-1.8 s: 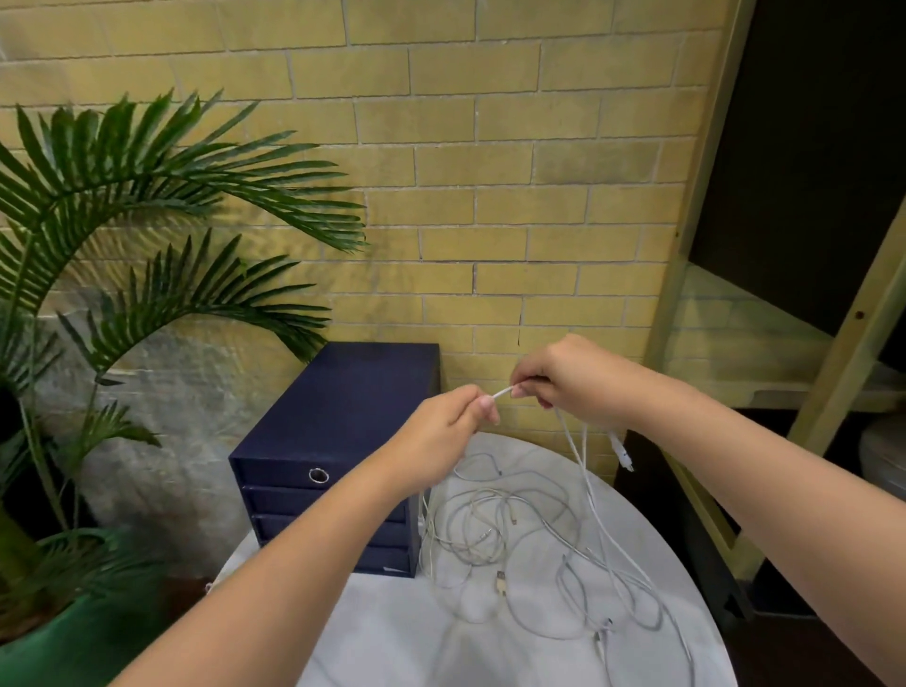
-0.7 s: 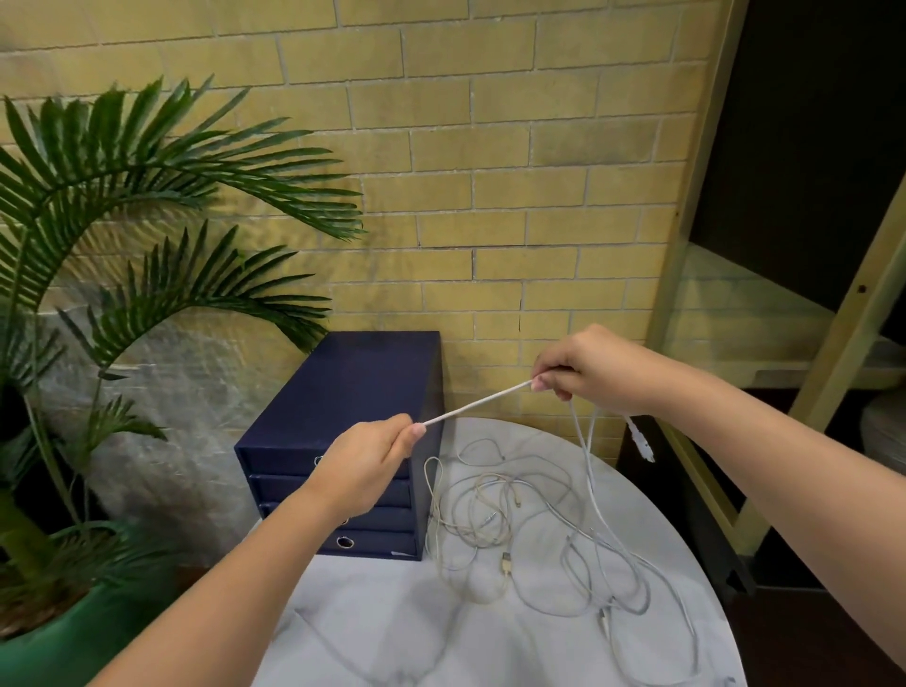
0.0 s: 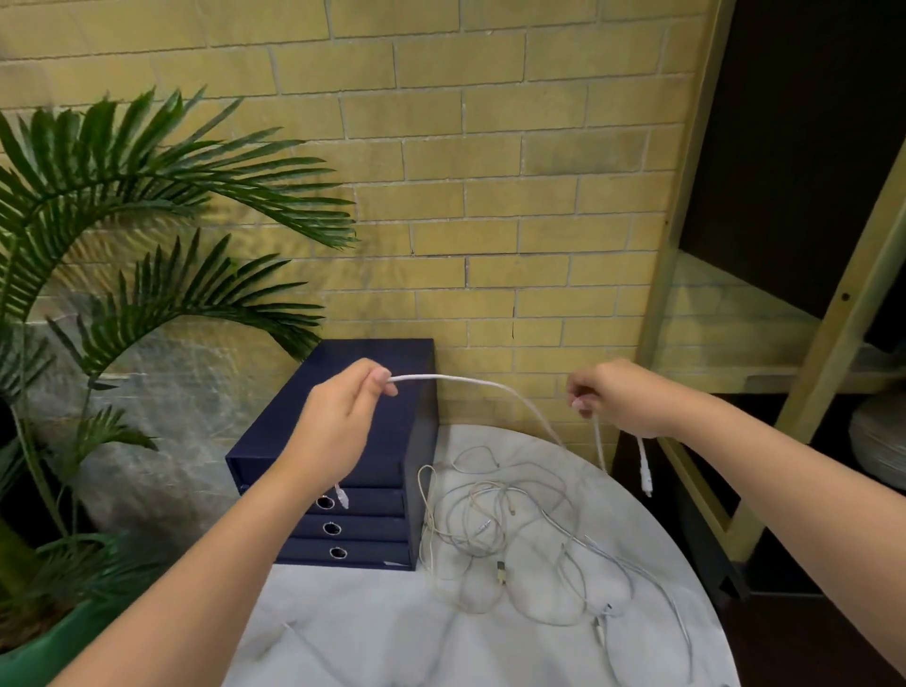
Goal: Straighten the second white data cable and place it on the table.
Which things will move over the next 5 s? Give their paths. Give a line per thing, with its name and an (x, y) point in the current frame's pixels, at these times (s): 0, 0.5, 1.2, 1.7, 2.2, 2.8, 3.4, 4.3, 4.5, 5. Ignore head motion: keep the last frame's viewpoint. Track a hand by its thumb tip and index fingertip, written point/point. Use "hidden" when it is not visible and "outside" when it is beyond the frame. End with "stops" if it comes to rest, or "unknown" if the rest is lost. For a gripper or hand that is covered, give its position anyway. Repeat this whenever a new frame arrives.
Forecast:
white data cable: (512, 392) (486, 361) (485, 353) (501, 383) (482, 432) (492, 384) (506, 367) (465, 325) (451, 339) (508, 342)
left hand: (378, 368)/(391, 395) (402, 328)/(415, 359) (418, 382)/(442, 382) (420, 399)/(454, 395) (369, 446)/(424, 428) (455, 377)/(465, 407) (477, 375)/(479, 391) (409, 319)/(420, 342) (380, 343)/(395, 361) (491, 344)/(474, 372)
right hand: (577, 399)/(574, 412) (502, 409)/(506, 417) (536, 354)/(534, 363) (561, 367)/(548, 375) (539, 417)/(526, 421) (530, 420)/(525, 416) (539, 355)/(533, 361) (589, 357)/(586, 372) (588, 337)/(571, 342) (531, 331)/(531, 348)

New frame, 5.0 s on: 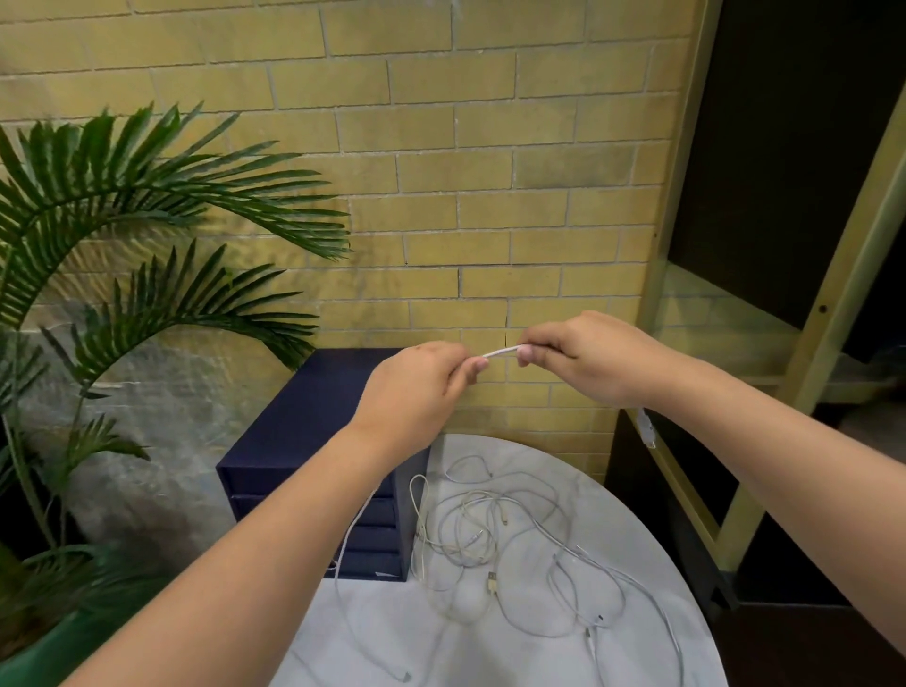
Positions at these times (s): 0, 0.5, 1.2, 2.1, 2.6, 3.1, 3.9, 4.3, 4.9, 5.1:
white data cable: (495, 353) (452, 352) (520, 356) (519, 392) (515, 396) (501, 463) outside outside outside outside
left hand: (479, 354)/(463, 382) (416, 348)/(405, 382) (489, 339)/(505, 364) (511, 374)/(499, 386) (476, 384)/(481, 399) (443, 447)/(438, 463) outside outside outside outside
right hand: (517, 342)/(518, 359) (575, 387)/(571, 395) (535, 374)/(532, 404) (526, 385)/(542, 396) (562, 396)/(551, 396) (608, 477)/(599, 474) outside outside outside outside

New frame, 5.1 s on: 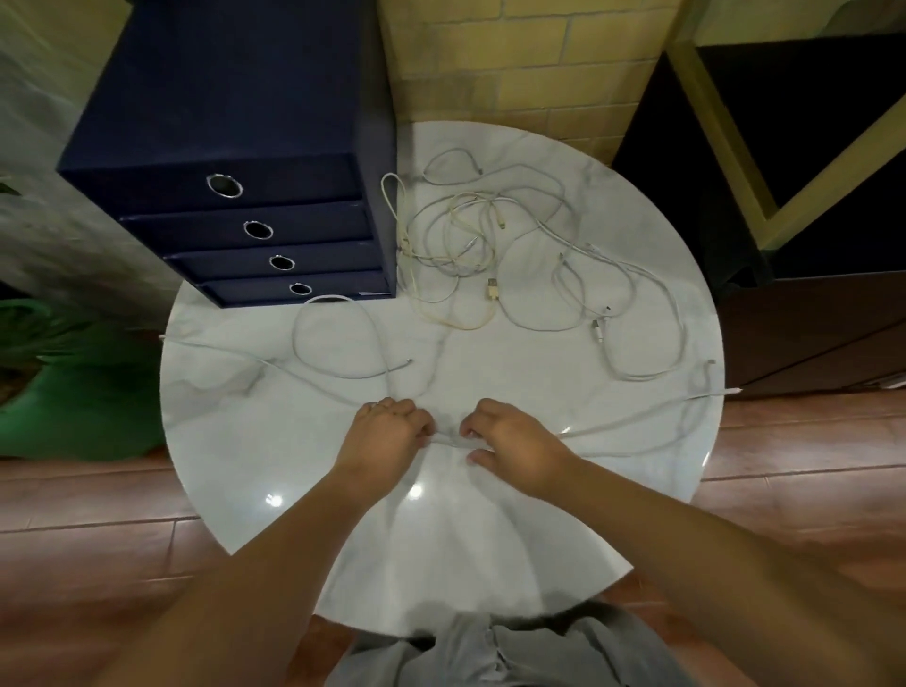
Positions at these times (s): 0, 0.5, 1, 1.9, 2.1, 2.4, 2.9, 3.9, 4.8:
white data cable: (444, 438) (407, 429) (399, 428) (393, 420) (398, 424) (396, 422) (390, 426) (423, 433) (454, 432)
left hand: (422, 437)/(426, 431) (361, 384)/(369, 371) (327, 361)/(323, 365) (106, 326)/(123, 305) (159, 342)/(162, 297) (310, 365)/(333, 313) (314, 395)/(318, 390) (395, 429)/(382, 423) (377, 414)/(375, 413)
right hand: (466, 453)/(461, 426) (460, 441)/(450, 439) (461, 442)/(452, 440) (461, 443)/(444, 443) (463, 443)/(444, 442) (460, 443)/(444, 440) (463, 441)/(451, 440) (469, 436)/(468, 436) (552, 433)/(537, 436)

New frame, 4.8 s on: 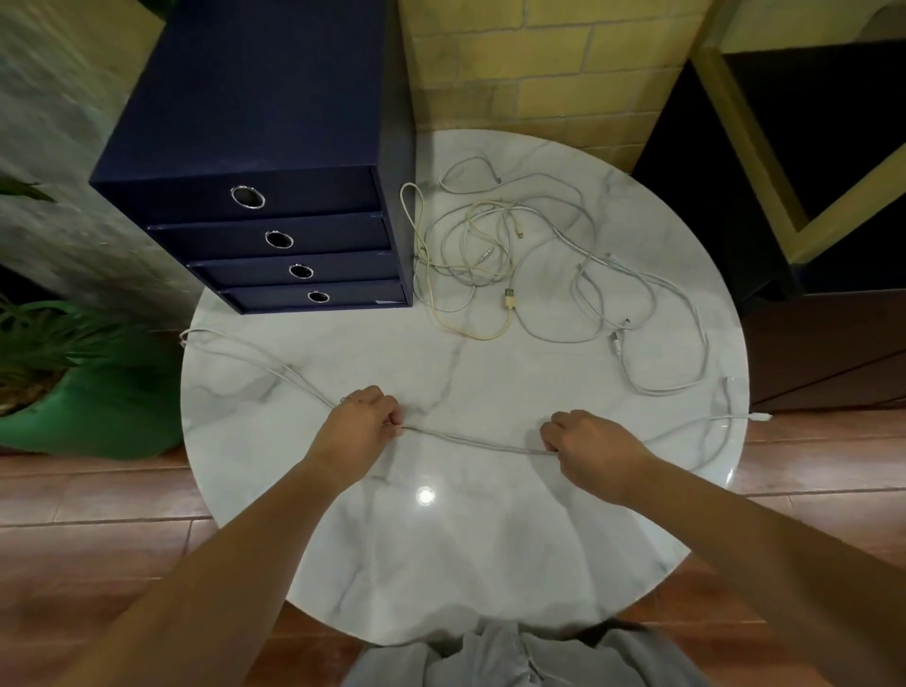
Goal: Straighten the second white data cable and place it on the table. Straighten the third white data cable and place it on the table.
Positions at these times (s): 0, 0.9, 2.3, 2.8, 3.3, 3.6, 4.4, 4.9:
white data cable: (474, 442) (419, 432) (484, 430) (487, 436) (507, 437) stops
white data cable with USB plug: (612, 265) (612, 265) (612, 265) (612, 265) (612, 265) (624, 270) (628, 192) (547, 19)
left hand: (397, 422)/(395, 421) (294, 393)/(319, 365) (418, 429)/(410, 422) (423, 434)/(421, 420) (474, 434)/(466, 405) (510, 388)/(503, 386) (642, 169)/(637, 201) (478, 42)/(510, 63)
right hand: (575, 446)/(559, 449) (559, 453)/(552, 447) (668, 444)/(641, 433) (668, 451)/(661, 438) (646, 405)/(642, 388) (630, 382)/(640, 376) (687, 231)/(687, 217) outside

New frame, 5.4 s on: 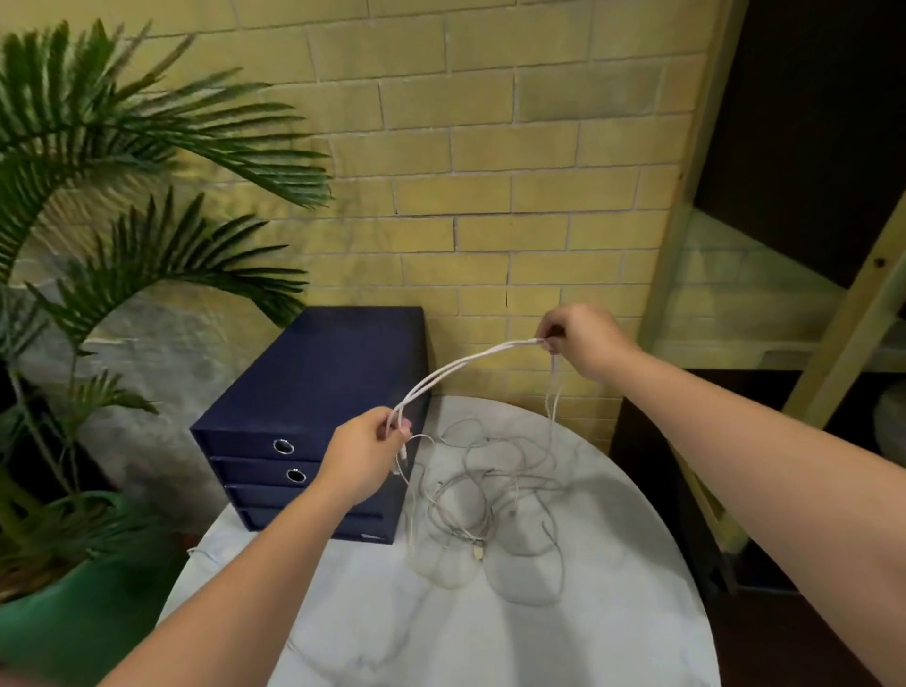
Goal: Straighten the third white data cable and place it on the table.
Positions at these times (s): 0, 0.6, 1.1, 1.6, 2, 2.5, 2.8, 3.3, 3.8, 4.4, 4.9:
white data cable with USB plug: (464, 361) (529, 368) (551, 387) (517, 379) (528, 381) (499, 380) (502, 330) (424, 271) (392, 313) (398, 392) (536, 386)
left hand: (405, 425)/(411, 432) (472, 383)/(469, 361) (463, 401)/(460, 409) (521, 398)/(500, 361) (493, 403)/(506, 391) (510, 408)/(522, 422) (486, 307)/(504, 319) (395, 247)/(418, 248) (354, 295)/(372, 292) (336, 326)/(352, 330) (550, 413)/(554, 407)
right hand: (552, 342)/(540, 344) (511, 345)/(514, 345) (551, 286)/(555, 301) (555, 199)/(553, 211) (601, 221)/(606, 202) (594, 230)/(587, 220) (544, 443)/(551, 415) (544, 302)/(531, 317) (539, 305)/(536, 315) (599, 382)/(598, 405) (536, 352)/(526, 364)

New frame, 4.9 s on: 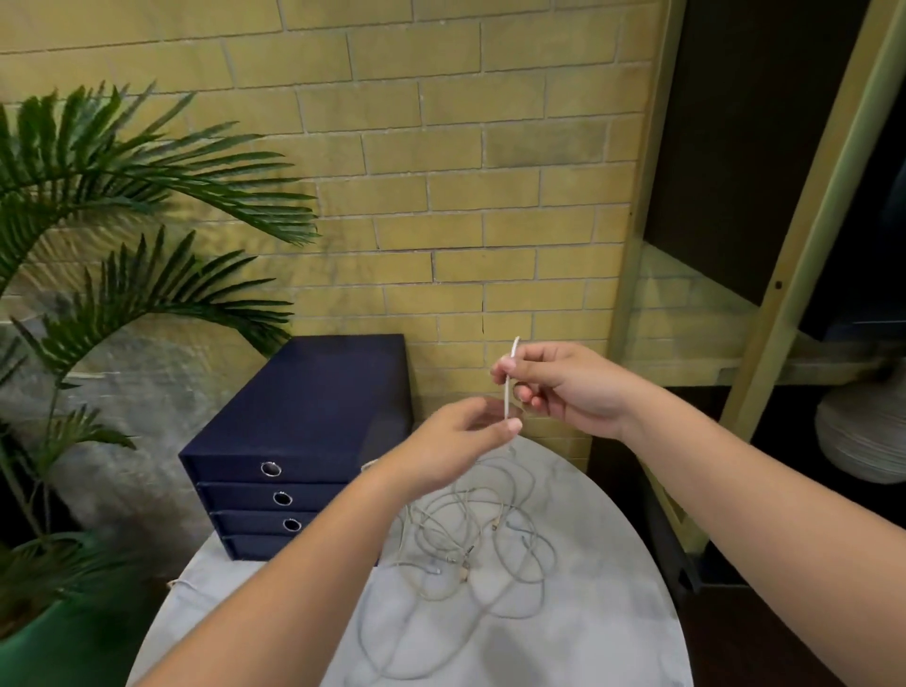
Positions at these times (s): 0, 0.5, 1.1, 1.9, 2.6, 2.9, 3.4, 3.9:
white data cable with USB plug: (507, 399) (484, 384) (439, 423) (354, 425) (368, 412) (358, 411) (363, 404) (352, 417)
left hand: (516, 419)/(521, 415) (462, 380)/(474, 391) (416, 405)/(416, 413) (325, 413)/(332, 437) (317, 441)/(320, 445) (324, 453)/(324, 462) (336, 410)/(352, 433) (337, 393)/(336, 427)
right hand: (502, 366)/(493, 376) (499, 388)/(495, 389) (460, 425)/(458, 426) (371, 422)/(388, 424) (426, 397)/(418, 401) (398, 386)/(387, 383) (385, 399)/(374, 401) (384, 415)/(371, 419)

